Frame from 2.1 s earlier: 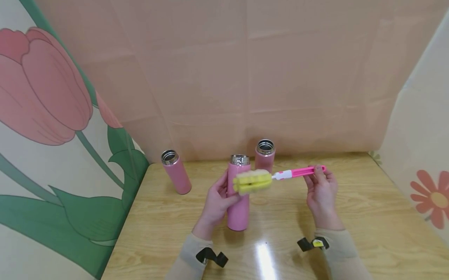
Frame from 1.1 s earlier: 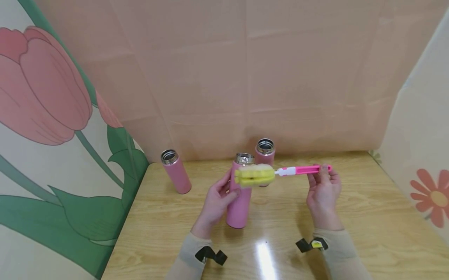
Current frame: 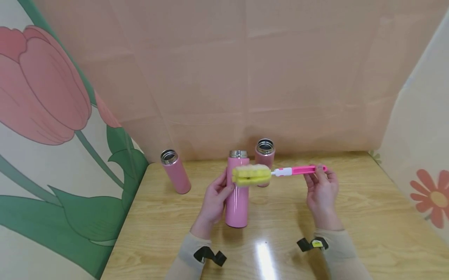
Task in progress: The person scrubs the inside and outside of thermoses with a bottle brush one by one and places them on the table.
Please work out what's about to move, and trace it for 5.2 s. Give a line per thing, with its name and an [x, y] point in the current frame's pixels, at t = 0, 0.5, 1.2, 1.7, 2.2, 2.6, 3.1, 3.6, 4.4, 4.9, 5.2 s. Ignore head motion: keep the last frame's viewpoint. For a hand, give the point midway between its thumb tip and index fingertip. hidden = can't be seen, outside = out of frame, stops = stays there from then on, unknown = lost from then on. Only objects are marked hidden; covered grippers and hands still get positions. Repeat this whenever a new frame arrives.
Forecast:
pink thermos: [237, 191] [233, 188] [230, 186] [234, 191] [239, 194] [241, 194] [242, 196] [241, 196] [232, 187] stops
bottle brush with yellow sponge and pink handle: [280, 173] [273, 182] [267, 202] [276, 181] [283, 174] [284, 172] [285, 169] [284, 171] [274, 191] [272, 198] [272, 198]
left hand: [240, 176] [233, 172] [229, 170] [236, 175] [244, 180] [243, 178] [244, 179] [243, 178] [232, 171] stops
right hand: [328, 165] [318, 166] [305, 171] [322, 166] [332, 165] [335, 166] [340, 167] [336, 166] [317, 167] [313, 168] [313, 168]

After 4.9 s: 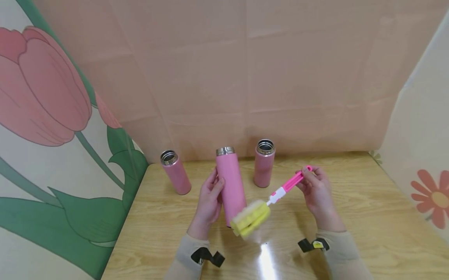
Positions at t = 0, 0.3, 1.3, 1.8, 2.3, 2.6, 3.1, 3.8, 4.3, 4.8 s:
pink thermos: [231, 187] [232, 188] [236, 196] [237, 196] [237, 197] [237, 197] [233, 191] [225, 185] [234, 195] [237, 194]
bottle brush with yellow sponge and pink handle: [272, 199] [272, 199] [281, 172] [283, 173] [282, 172] [282, 170] [275, 177] [268, 196] [277, 177] [283, 173]
left hand: [230, 171] [231, 172] [241, 179] [241, 181] [242, 180] [242, 179] [234, 176] [229, 172] [239, 176] [239, 176]
right hand: [313, 169] [313, 168] [334, 166] [336, 166] [336, 167] [336, 167] [323, 166] [310, 169] [328, 166] [336, 167]

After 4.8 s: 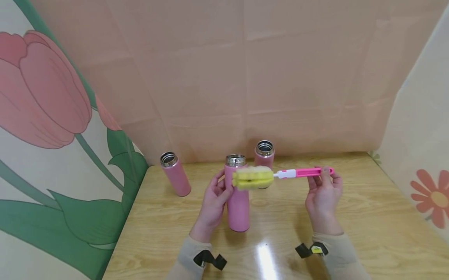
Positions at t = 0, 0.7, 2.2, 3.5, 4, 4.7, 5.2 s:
pink thermos: [237, 195] [238, 196] [233, 191] [231, 189] [226, 186] [232, 195] [233, 198]
bottle brush with yellow sponge and pink handle: [283, 174] [283, 173] [270, 194] [273, 180] [268, 200] [273, 188] [280, 179]
left hand: [239, 177] [242, 179] [234, 174] [228, 171] [225, 170] [231, 175] [240, 181]
right hand: [336, 167] [338, 168] [314, 167] [319, 167] [307, 171] [320, 166] [330, 166]

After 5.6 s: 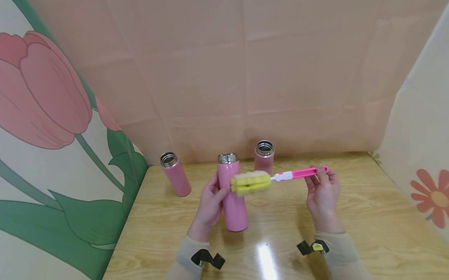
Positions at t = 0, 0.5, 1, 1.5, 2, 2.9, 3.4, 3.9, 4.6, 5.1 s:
pink thermos: [232, 194] [229, 189] [226, 186] [219, 176] [217, 173] [220, 176] [222, 176] [220, 177] [205, 178] [202, 174]
bottle brush with yellow sponge and pink handle: [280, 177] [273, 188] [270, 193] [267, 198] [266, 196] [270, 197] [271, 197] [270, 200] [281, 197] [281, 198]
left hand: [236, 175] [229, 172] [225, 170] [217, 161] [214, 159] [215, 160] [216, 161] [215, 163] [208, 168] [205, 168]
right hand: [329, 166] [317, 167] [313, 168] [309, 170] [311, 172] [316, 173] [316, 173] [317, 175] [331, 175] [330, 176]

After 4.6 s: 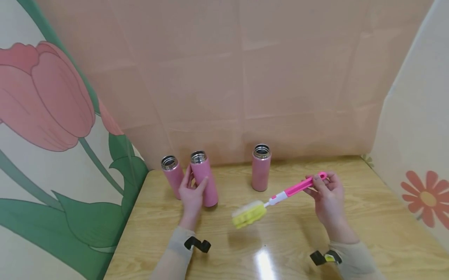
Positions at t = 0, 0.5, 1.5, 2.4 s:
bottle brush with yellow sponge and pink handle: [279, 198] [278, 199] [282, 196] [319, 188]
left hand: [207, 170] [205, 171] [202, 175] [261, 165]
right hand: [325, 176] [324, 177] [330, 174] [373, 176]

